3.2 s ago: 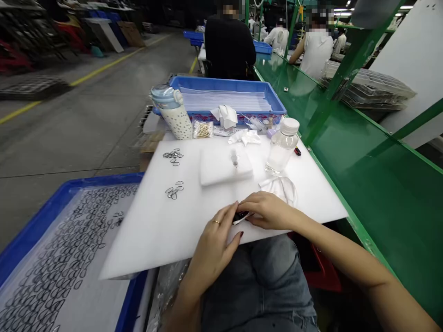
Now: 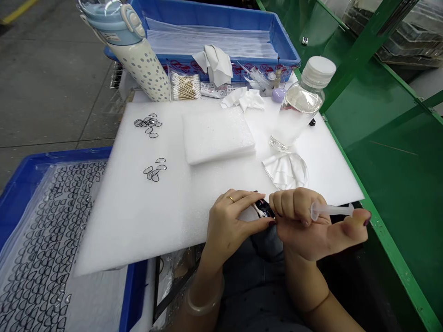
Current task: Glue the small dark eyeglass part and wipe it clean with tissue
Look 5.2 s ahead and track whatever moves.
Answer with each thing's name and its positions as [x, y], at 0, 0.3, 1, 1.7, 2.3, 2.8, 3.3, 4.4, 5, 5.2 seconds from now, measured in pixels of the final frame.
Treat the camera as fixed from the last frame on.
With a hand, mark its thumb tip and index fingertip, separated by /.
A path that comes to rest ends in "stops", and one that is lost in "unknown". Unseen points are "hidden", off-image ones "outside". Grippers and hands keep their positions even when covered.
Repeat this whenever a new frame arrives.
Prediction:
black and white glossy part: [264, 209] [265, 210] [263, 217] [258, 205] stops
clear glue syringe: [317, 211] [316, 213] [234, 118] stops
white wiping tissue: [287, 171] [287, 171] [287, 171] [292, 177] [387, 154] [330, 75] [339, 139] [377, 155] [297, 201] [256, 195]
clear bottle with white cap: [300, 106] [300, 106] [300, 106] [300, 106] [300, 106] [303, 117] [335, 108] [316, 107] stops
small dark oval rim piece: hidden hidden hidden hidden [161, 166] [159, 162] hidden [235, 215] [238, 203] [235, 208]
left hand: [273, 217]/[265, 198] [273, 216]/[265, 198] [267, 225]/[265, 204] [262, 214]/[263, 195] [160, 168]/[166, 167] [152, 167]/[163, 166] [187, 202]/[209, 191] [233, 218]/[238, 214] [235, 202]/[240, 198] [236, 205]/[240, 199]
right hand: [375, 208]/[309, 225] [370, 208]/[305, 225] [258, 80]/[241, 102] [304, 150]/[307, 163] outside/[394, 98] [312, 90]/[326, 65] [355, 108]/[354, 114] [419, 124]/[402, 130] [278, 189]/[284, 190] [254, 203]/[251, 201]

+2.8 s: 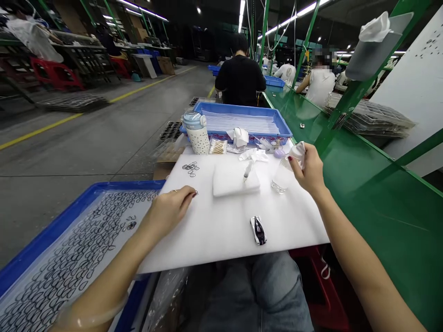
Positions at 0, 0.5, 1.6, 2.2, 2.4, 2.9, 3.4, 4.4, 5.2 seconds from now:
white wiping tissue: [298, 152] [320, 184] [341, 196] [286, 226] [257, 219] [249, 226] [279, 231] [273, 232] [276, 229]
clear bottle with white cap: [287, 171] [313, 164] [294, 165] stops
small dark oval rim piece: [195, 193] hidden [242, 233] [245, 222] [243, 225] [244, 226] [251, 229] [254, 229] hidden
left hand: [192, 196]/[195, 196] [207, 224]/[222, 218] [240, 235]/[244, 231] [244, 219]/[247, 220] [244, 221]/[246, 221] [246, 224]/[245, 225] [251, 228]/[250, 225] [251, 232]/[255, 222] [257, 242]/[262, 218]
right hand: [291, 157]/[297, 146] [326, 165]/[326, 169] [359, 178]/[351, 180] [272, 214]/[277, 217] [256, 221]/[253, 220] [255, 227]/[246, 223] [272, 226]/[269, 235] [266, 229]/[264, 234] [269, 227]/[266, 230]

